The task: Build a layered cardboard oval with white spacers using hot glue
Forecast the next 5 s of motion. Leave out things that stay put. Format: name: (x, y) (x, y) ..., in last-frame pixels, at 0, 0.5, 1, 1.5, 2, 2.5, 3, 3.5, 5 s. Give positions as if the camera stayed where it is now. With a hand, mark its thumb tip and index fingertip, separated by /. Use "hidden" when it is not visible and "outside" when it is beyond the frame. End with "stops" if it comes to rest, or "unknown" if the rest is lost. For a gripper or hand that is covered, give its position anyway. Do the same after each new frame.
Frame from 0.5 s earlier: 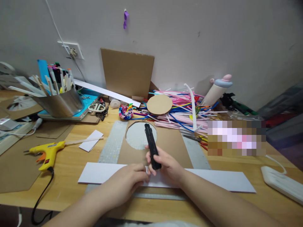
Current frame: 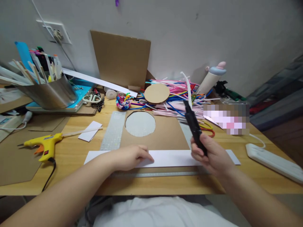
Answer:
black utility knife: (195, 129) (201, 164) (228, 140) (188, 147) (157, 176) (144, 169) (146, 173) (148, 173) (167, 173)
left hand: (144, 159)/(154, 164) (152, 165)/(150, 167) (154, 164)/(152, 164) (155, 164)/(153, 163) (153, 167)/(151, 164) stops
right hand: (201, 133)/(193, 142) (210, 172)/(197, 170) (219, 147)/(214, 144) (189, 151)/(185, 151) (173, 181)/(157, 174) (158, 176)/(137, 172) (165, 181)/(137, 174) (168, 184)/(141, 175) (187, 180)/(160, 174)

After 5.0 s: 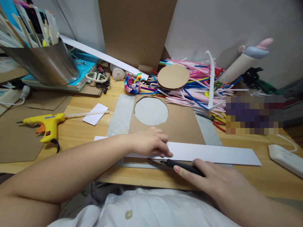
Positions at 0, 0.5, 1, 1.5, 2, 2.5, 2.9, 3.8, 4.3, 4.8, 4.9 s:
black utility knife: (182, 167) (197, 168) (196, 167) (187, 166) (186, 162) (192, 162) (199, 163) (214, 164) (205, 160) (207, 157) (210, 157)
long wide white strip: (174, 151) (176, 151) (181, 151) (180, 149) (180, 150) (181, 149) (180, 149) (186, 149) (184, 149) stops
left hand: (165, 157)/(171, 157) (166, 157)/(171, 157) (176, 156)/(173, 154) (183, 153)/(186, 153) (182, 154)/(182, 154) (180, 151)/(182, 154) (182, 152)/(182, 155) (187, 153)/(183, 153) (193, 155)/(199, 155) (195, 156)/(198, 154) (196, 157)/(198, 154)
right hand: (207, 178)/(175, 168) (225, 180)/(190, 169) (217, 177)/(190, 169) (202, 178)/(181, 168) (201, 173)/(179, 164) (213, 171)/(186, 164) (223, 172)/(194, 165) (235, 175)/(203, 166) (215, 167)/(187, 160) (215, 163)/(188, 158) (217, 163)/(190, 158)

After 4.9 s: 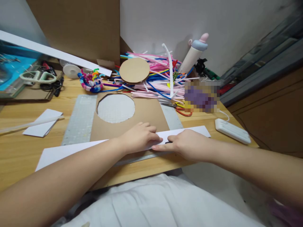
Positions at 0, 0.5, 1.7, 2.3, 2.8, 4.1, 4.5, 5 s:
black utility knife: (169, 143) (182, 142) (195, 141) (196, 145) (179, 138) (140, 150) stops
long wide white strip: (147, 141) (144, 142) (143, 142) (144, 142) (139, 144) (135, 140) stops
left hand: (158, 146)/(161, 143) (159, 143)/(162, 143) (159, 142)/(161, 143) (155, 146)/(160, 142) (90, 162)/(96, 143) (114, 161)/(116, 146) (114, 162)/(116, 146) (114, 160)/(119, 148)
right hand: (176, 146)/(153, 148) (189, 146)/(165, 146) (207, 141)/(180, 144) (194, 152)/(181, 133) (176, 143)/(174, 139) (143, 156)/(126, 155) (145, 156)/(127, 156) (150, 153)/(128, 155)

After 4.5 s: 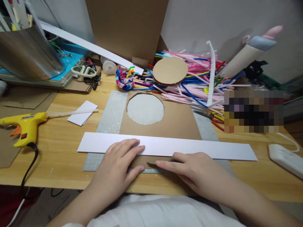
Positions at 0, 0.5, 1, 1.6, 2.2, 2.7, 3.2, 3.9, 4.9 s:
black utility knife: (171, 161) (173, 161) (178, 163) (184, 157) (207, 151) (210, 154) stops
left hand: (139, 165)/(143, 149) (140, 164)/(146, 152) (141, 164)/(146, 152) (139, 167)/(152, 163) (101, 153)/(107, 139) (90, 155)/(98, 137) (87, 150)/(94, 138) (83, 151)/(94, 138) (83, 150)/(94, 140)
right hand: (175, 169)/(155, 164) (182, 167)/(156, 162) (187, 173)/(161, 164) (189, 160)/(172, 147) (202, 157)/(195, 142) (205, 157)/(198, 145) stops

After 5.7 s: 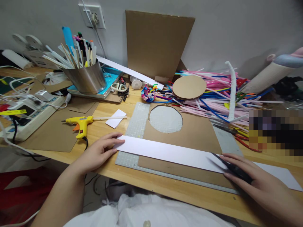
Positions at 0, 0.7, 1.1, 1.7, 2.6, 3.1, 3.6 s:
left hand: (118, 148)/(124, 142) (119, 148)/(124, 142) (119, 148)/(124, 141) (119, 148)/(124, 141) (126, 146)/(122, 146) stops

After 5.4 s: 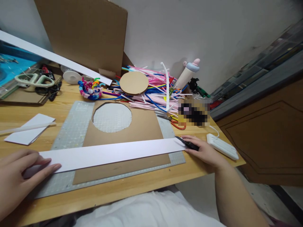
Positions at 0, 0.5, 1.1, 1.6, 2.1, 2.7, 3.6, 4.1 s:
black utility knife: (189, 144) (190, 145) (187, 144) (187, 144) (187, 144) (121, 172) (104, 168) (104, 167)
long wide white strip: (133, 151) (132, 151) (132, 152) (133, 152) (133, 152) (135, 153) (135, 155) (136, 156)
right hand: (186, 149)/(181, 140) (186, 150)/(181, 142) (182, 148)/(182, 144) (182, 149)/(182, 144) (181, 148)/(182, 144) (132, 182)/(99, 182) (114, 180)/(86, 173) (117, 179)/(86, 174)

